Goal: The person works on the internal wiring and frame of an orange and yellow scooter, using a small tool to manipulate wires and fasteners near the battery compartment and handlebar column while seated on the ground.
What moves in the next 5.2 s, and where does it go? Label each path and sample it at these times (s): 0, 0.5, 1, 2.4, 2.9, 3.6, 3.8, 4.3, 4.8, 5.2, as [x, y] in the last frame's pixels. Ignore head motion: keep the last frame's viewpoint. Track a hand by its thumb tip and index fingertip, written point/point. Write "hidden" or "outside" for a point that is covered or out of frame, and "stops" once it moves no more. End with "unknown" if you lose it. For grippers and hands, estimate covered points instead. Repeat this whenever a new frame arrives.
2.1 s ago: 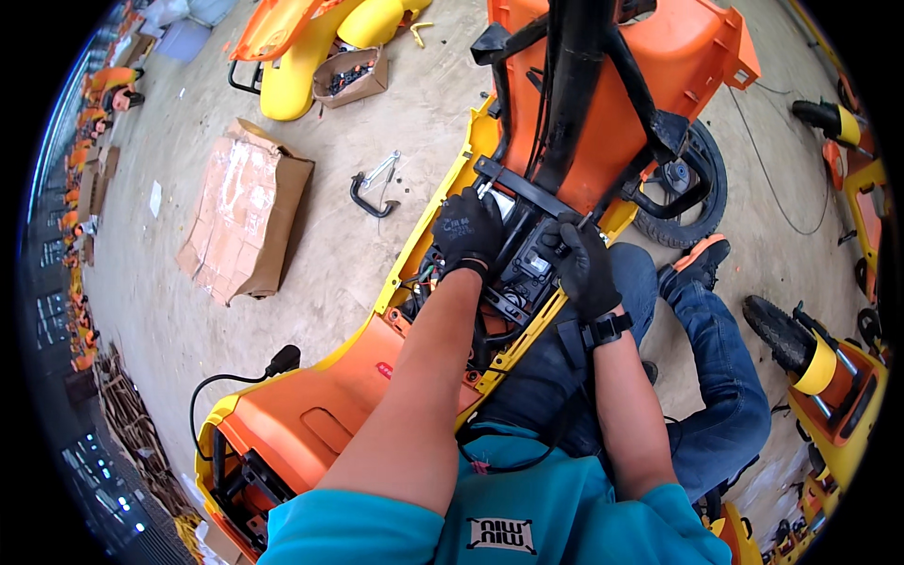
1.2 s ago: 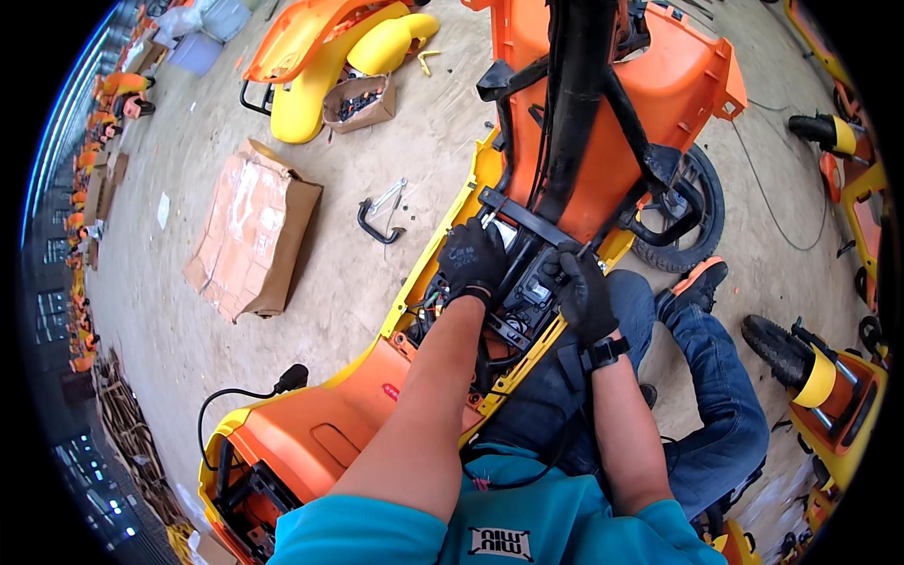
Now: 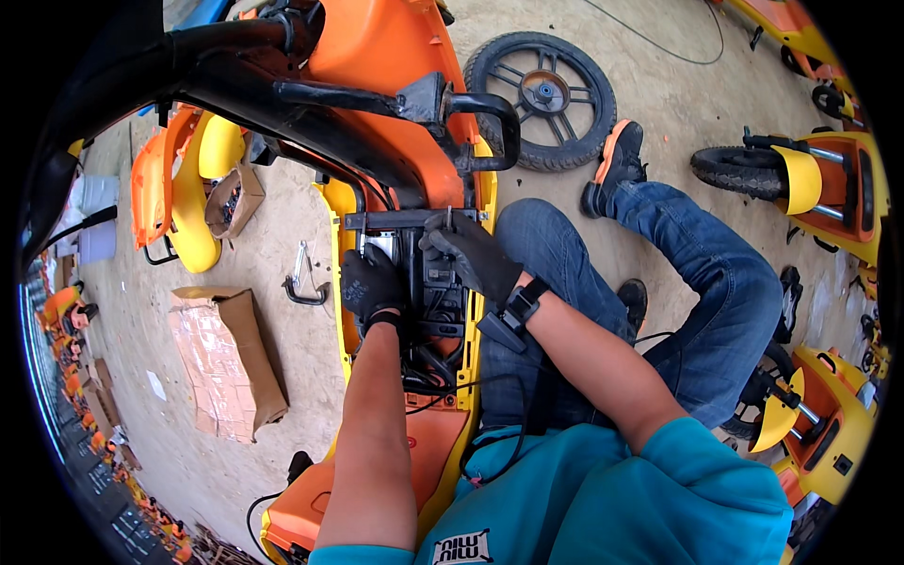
slim metal screwdriver tool: [449, 220] [453, 217] [450, 219] [453, 218] [452, 218] [455, 217] [454, 219] [457, 218] [256, 104] [180, 67]
right hand: [436, 233]/[429, 226] [441, 220]/[432, 222] [441, 222]/[431, 225] [440, 226]/[435, 229] [441, 225]/[433, 227] [445, 226]/[437, 226] [446, 226]/[438, 226] [447, 226]/[438, 225] [213, 156]/[202, 174] [135, 107]/[138, 134]

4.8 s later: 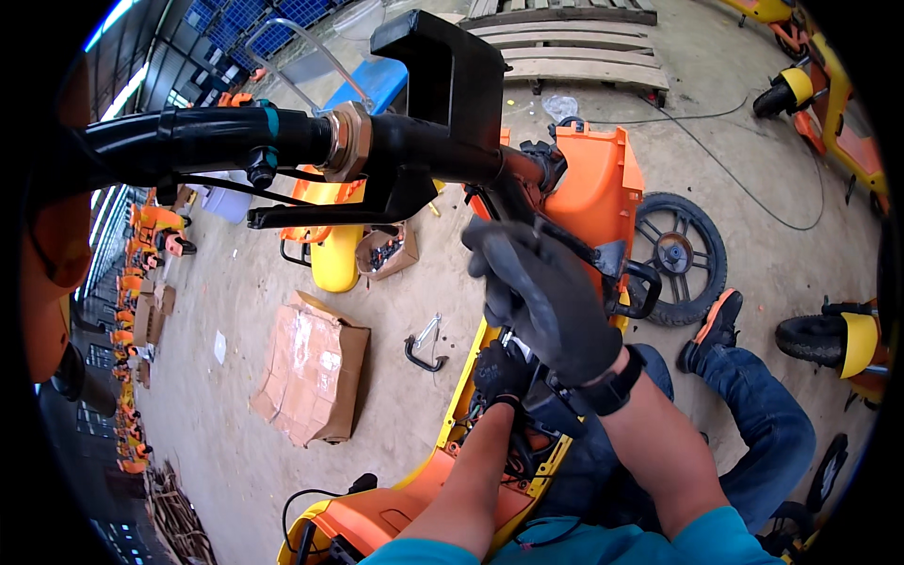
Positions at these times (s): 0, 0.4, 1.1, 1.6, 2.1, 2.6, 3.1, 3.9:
slim metal screwdriver tool: [538, 229] [522, 186] hidden hidden hidden [478, 226] [488, 230] [470, 195]
right hand: [502, 246]/[476, 247] [475, 183]/[465, 201] [483, 188]/[471, 191] [479, 187]/[468, 192] [465, 193]/[451, 195] [481, 218]/[469, 191] [471, 261]/[457, 221] [490, 220]/[486, 193]

